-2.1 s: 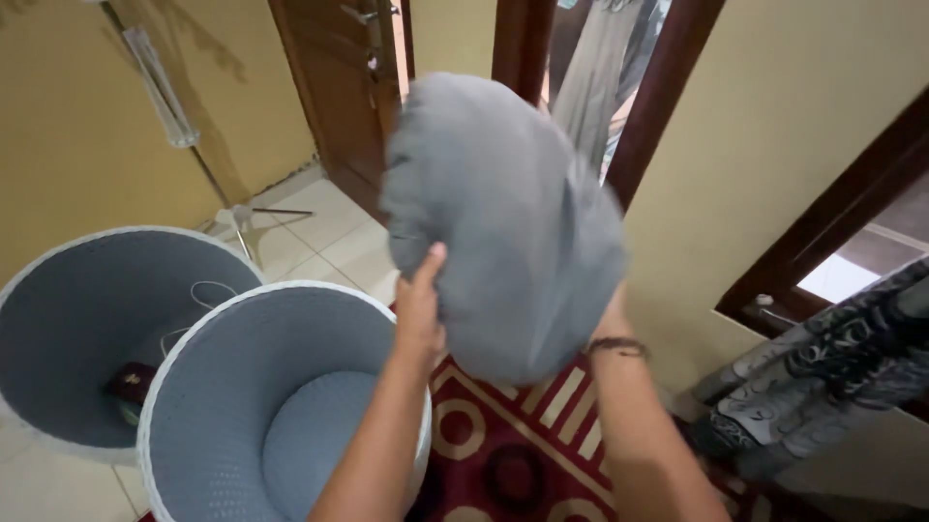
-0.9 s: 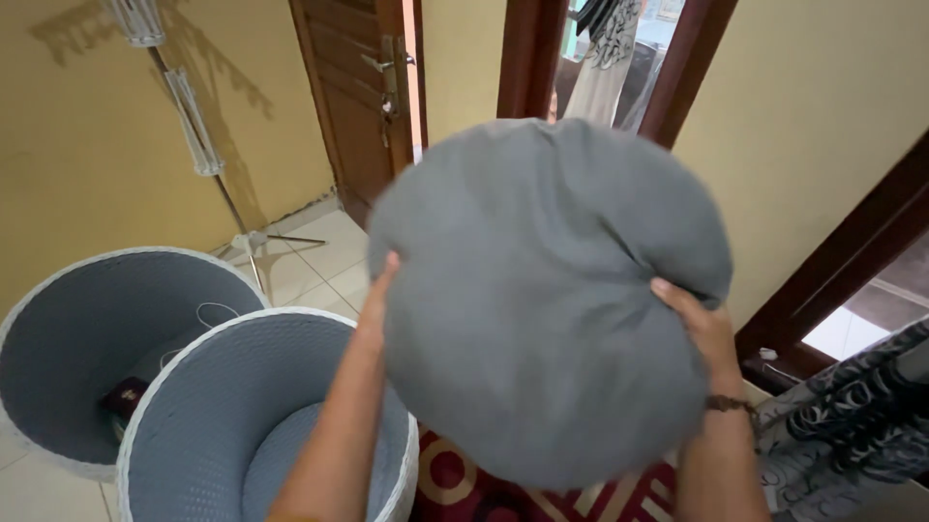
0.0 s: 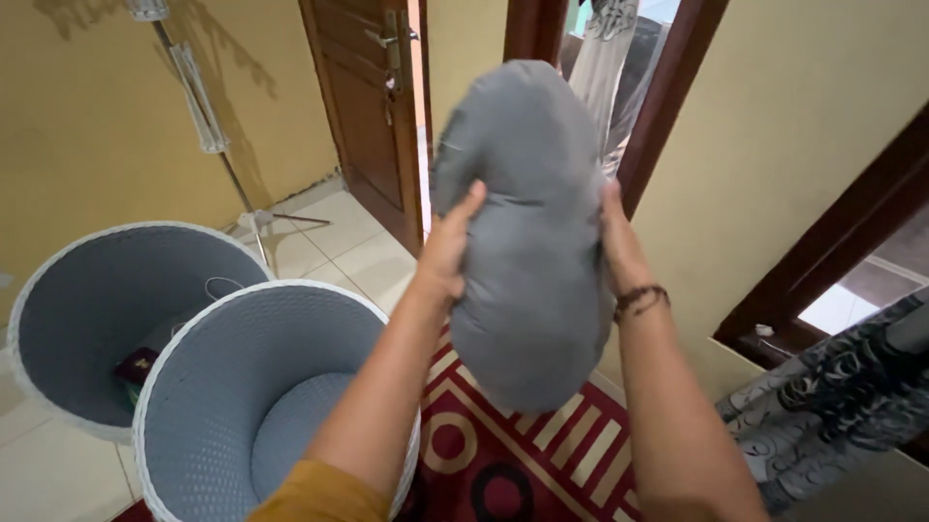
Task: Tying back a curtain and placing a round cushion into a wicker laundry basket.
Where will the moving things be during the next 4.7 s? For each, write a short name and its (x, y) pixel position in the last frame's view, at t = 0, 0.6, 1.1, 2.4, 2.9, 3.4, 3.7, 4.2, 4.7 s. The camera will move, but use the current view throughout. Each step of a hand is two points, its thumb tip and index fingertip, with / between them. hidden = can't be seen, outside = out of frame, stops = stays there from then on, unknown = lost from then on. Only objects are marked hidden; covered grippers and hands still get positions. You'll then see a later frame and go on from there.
round grey cushion: (523, 235) (498, 249) (525, 227) (503, 297) (547, 333) (495, 355) (503, 339) (473, 280) (541, 275)
left hand: (479, 181)/(501, 186) (468, 198)/(479, 192) (448, 208)/(497, 204) (487, 254)/(487, 237) (495, 316)/(513, 287) (437, 275)/(446, 252) (378, 272)/(374, 255) (541, 260)/(544, 204) (429, 226)/(434, 232)
right hand: (603, 183)/(571, 186) (568, 268)/(544, 263) (498, 327)/(525, 278) (501, 318)/(524, 257) (602, 253)/(559, 236) (538, 327)/(535, 303) (618, 286)/(621, 289) (577, 259)/(590, 228) (661, 223)/(710, 212)

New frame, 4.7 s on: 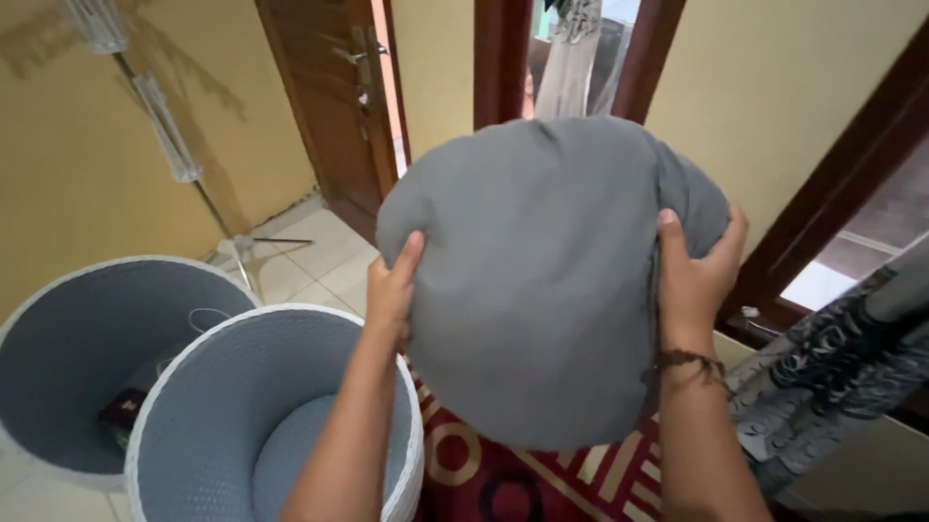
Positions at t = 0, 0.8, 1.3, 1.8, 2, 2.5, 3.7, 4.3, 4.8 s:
round grey cushion: (540, 278) (498, 246) (530, 246) (536, 288) (530, 285) (489, 303) (419, 393) (346, 454) (337, 482)
left hand: (419, 237)/(426, 241) (353, 219)/(411, 197) (495, 250)/(424, 218) (419, 244)/(389, 214) (395, 262)/(412, 270) (469, 268)/(450, 259) (269, 402)/(270, 418) (241, 469)/(228, 478) (263, 504)/outside
right hand: (662, 215)/(711, 199) (626, 285)/(603, 285) (616, 245)/(605, 240) (640, 273)/(626, 242) (658, 255)/(630, 230) (504, 305)/(526, 251) (488, 344)/(464, 361) (408, 374)/(418, 368) (389, 429)/(402, 414)

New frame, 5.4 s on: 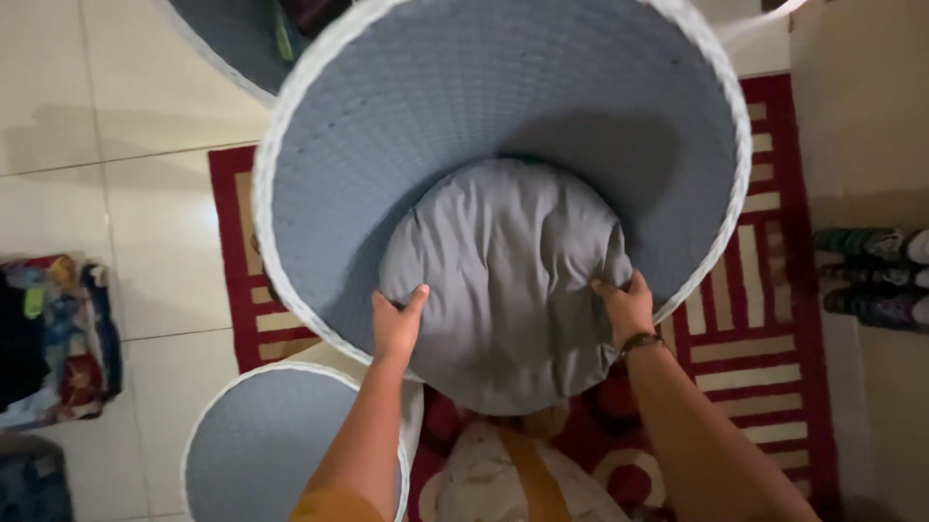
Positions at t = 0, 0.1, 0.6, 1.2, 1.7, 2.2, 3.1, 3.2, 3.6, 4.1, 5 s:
round grey cushion: (507, 286) (505, 282) (520, 287) (539, 291) (547, 293) (547, 293) (547, 293) (547, 293) (547, 293) (547, 293) (710, 438)
large grey wicker basket with white rim: (501, 196) (501, 196) (501, 196) (501, 196) (501, 196) (520, 202) (617, 237) (631, 245) (681, 317) (684, 332) (722, 304)
left hand: (426, 288)/(386, 288) (428, 282)/(383, 278) (502, 294)/(468, 246) (502, 302)/(476, 253) (407, 262)/(334, 234) (334, 253)/(263, 247) (435, 148)/(407, 144) (461, 143)/(433, 135) (592, 152)/(566, 134) (680, 182)/(658, 135) (762, 398)/(720, 314)
right hand: (593, 283)/(607, 269) (592, 288)/(606, 275) (536, 305)/(576, 263) (560, 294)/(585, 259) (678, 242)/(755, 217) (728, 202)/(758, 201) (844, 363)/(836, 378) (851, 393)/(841, 418) (879, 519)/outside outside outside/(849, 521)

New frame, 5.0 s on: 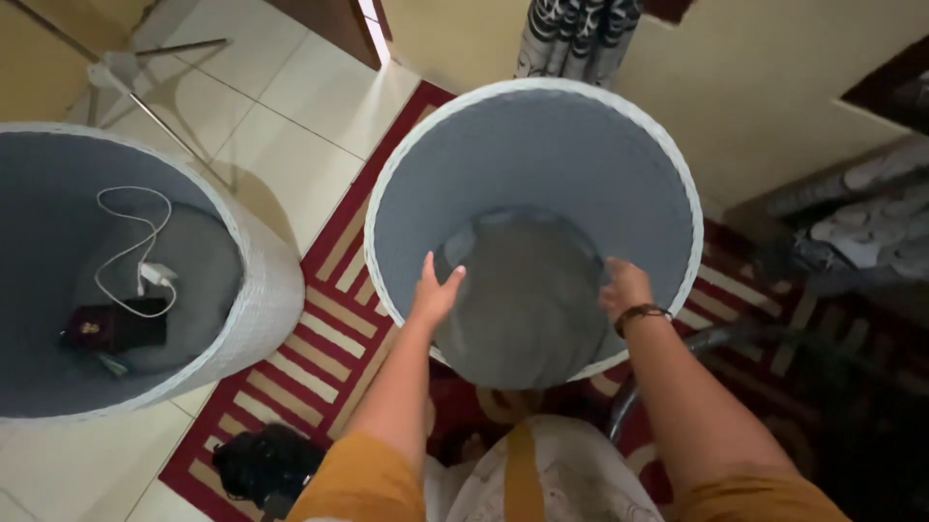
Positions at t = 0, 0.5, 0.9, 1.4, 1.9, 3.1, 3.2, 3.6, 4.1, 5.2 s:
round grey cushion: (523, 299) (514, 278) (519, 263) (534, 252) (536, 274) stops
small round wicker table: (440, 493) (440, 493) (440, 493) (440, 493) (440, 493) (415, 518) (415, 506) (394, 497) outside outside
left hand: (462, 269)/(425, 251) (453, 287)/(421, 271) (462, 297)/(436, 281) (494, 273)/(456, 256) (443, 323)/(413, 319) outside outside outside outside outside
right hand: (610, 258)/(610, 265) (583, 292)/(583, 297) (563, 275)/(585, 292) (563, 250)/(566, 252) (540, 280)/(574, 242) (362, 470)/(369, 448) (352, 466)/(360, 438) (325, 456)/(347, 434) (279, 494)/(308, 468) outside

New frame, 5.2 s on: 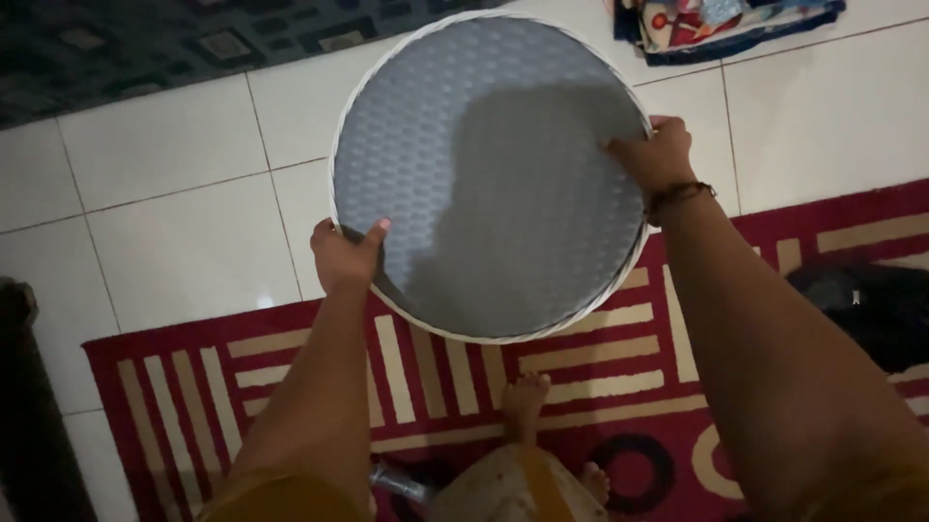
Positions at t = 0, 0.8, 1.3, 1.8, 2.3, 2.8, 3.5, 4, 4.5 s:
small round wicker table: (491, 177) (445, 116) (486, 136) (486, 136) hidden hidden hidden hidden hidden
left hand: (390, 223)/(338, 224) (447, 236)/(416, 198) (578, 371)/(569, 305) outside/(796, 514) outside outside outside unknown
right hand: (605, 144)/(633, 130) (577, 277)/(597, 282) (771, 454)/(834, 466) outside outside outside outside unknown

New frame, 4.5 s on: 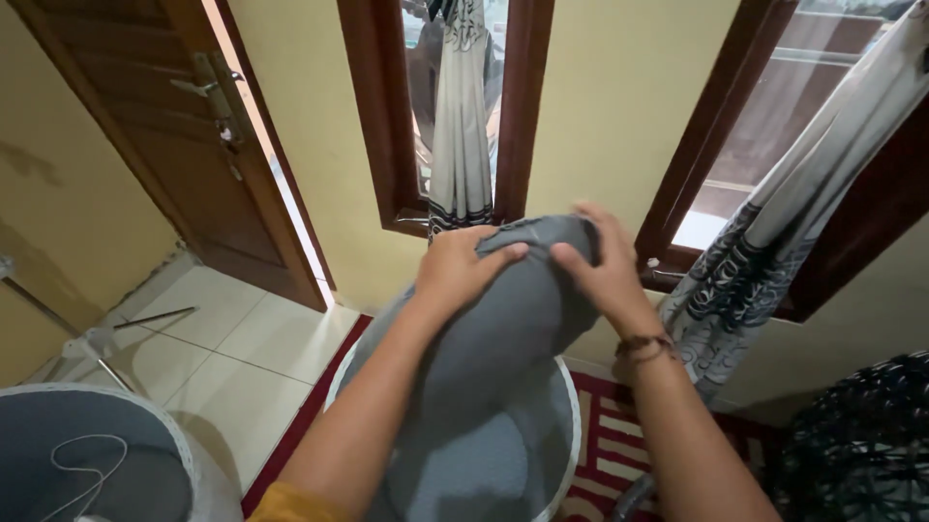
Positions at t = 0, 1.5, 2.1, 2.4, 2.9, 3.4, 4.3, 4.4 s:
round grey cushion: (501, 319) (498, 266) (477, 287) (494, 288) (332, 358) (348, 317) (344, 448) (361, 429)
left hand: (522, 247)/(501, 235) (426, 203)/(445, 196) (432, 221)/(445, 213) (454, 235)/(456, 223) (472, 261)/(438, 191) (194, 352)/(162, 316) (194, 404)/(157, 362) (213, 378)/(160, 355)
right hand: (566, 245)/(597, 212) (564, 258)/(582, 242) (507, 274)/(535, 217) (448, 260)/(437, 190) (417, 179)/(426, 220) (431, 125)/(425, 144) (185, 372)/(224, 314) (216, 319)/(264, 292)

